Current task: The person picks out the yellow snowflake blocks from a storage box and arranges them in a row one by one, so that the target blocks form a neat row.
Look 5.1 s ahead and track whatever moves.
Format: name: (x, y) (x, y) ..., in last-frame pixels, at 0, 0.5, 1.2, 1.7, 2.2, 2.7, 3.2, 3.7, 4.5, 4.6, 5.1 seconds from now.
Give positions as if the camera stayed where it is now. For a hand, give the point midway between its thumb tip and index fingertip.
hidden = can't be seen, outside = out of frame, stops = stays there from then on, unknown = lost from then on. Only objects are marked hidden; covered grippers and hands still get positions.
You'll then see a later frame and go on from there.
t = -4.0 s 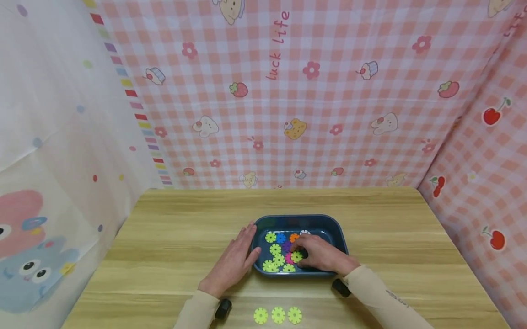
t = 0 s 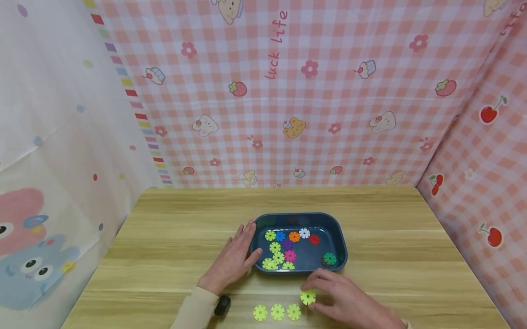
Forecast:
yellow snowflake block: (308, 297) (308, 307) (309, 310) stops
right hand: (301, 293) (301, 303) (301, 306) (302, 306) (295, 286) (292, 252) (283, 228) (273, 228) (266, 234) (266, 234) (272, 237)

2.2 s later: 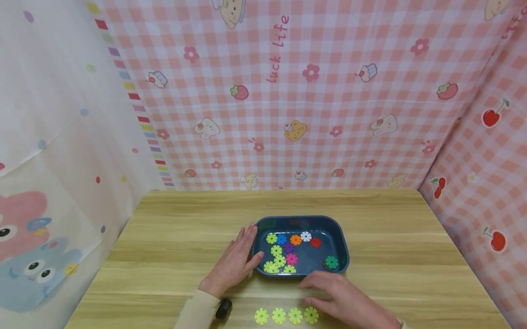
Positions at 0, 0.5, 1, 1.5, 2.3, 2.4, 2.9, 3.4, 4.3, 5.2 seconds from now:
yellow snowflake block: (272, 239) (272, 239) (272, 239) (272, 239) (272, 239) (272, 239) (278, 240) (278, 240) (280, 245) (295, 237)
right hand: (297, 289) (293, 255) (284, 230) (274, 231) (267, 236) (267, 237) (273, 239) (276, 241) (276, 242) (290, 235)

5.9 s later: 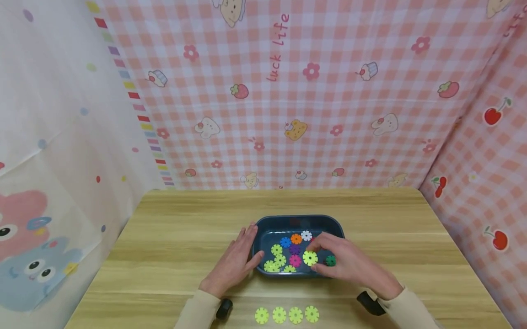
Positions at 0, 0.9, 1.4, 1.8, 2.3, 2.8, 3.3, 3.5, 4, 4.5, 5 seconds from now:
yellow snowflake block: (310, 258) (327, 292) (329, 301) (330, 305) (328, 310) stops
right hand: (305, 256) (319, 286) (322, 295) (322, 299) (321, 303) (319, 306) (320, 306) (320, 304) (320, 278) (309, 247) (287, 234)

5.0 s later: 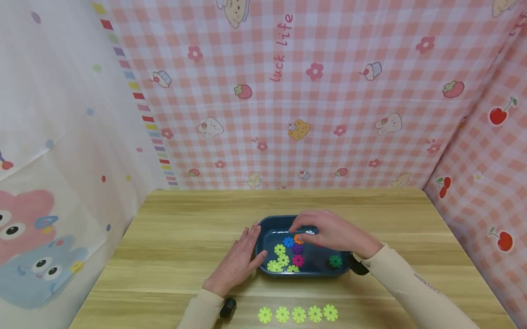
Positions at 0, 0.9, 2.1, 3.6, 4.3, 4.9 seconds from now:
yellow snowflake block: (280, 249) (280, 250) (282, 250) (292, 248) stops
right hand: (290, 234) (276, 245) (279, 247) (287, 241) (287, 245) (286, 245)

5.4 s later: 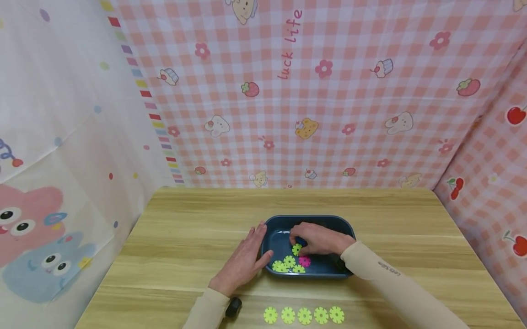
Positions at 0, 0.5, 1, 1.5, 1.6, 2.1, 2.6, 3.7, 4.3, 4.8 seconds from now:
yellow snowflake block: (297, 249) (299, 242) (309, 238) (320, 244) (322, 246) (335, 255) (347, 266) (355, 300) (353, 310) (353, 313)
right hand: (292, 247) (293, 238) (303, 233) (315, 238) (317, 240) (331, 247) (342, 257) (348, 287) (345, 295) (346, 297)

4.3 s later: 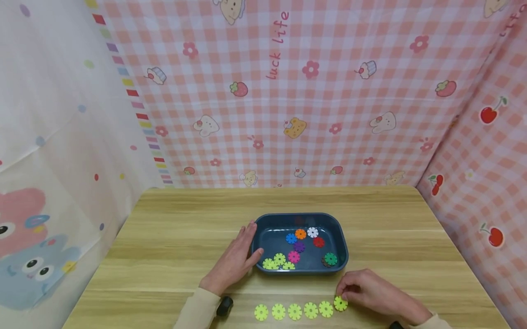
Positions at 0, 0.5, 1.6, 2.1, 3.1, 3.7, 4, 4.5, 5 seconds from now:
right hand: (333, 290) (334, 292) (318, 258) (293, 254) (270, 255) (267, 259) (268, 261) (269, 261) (269, 256)

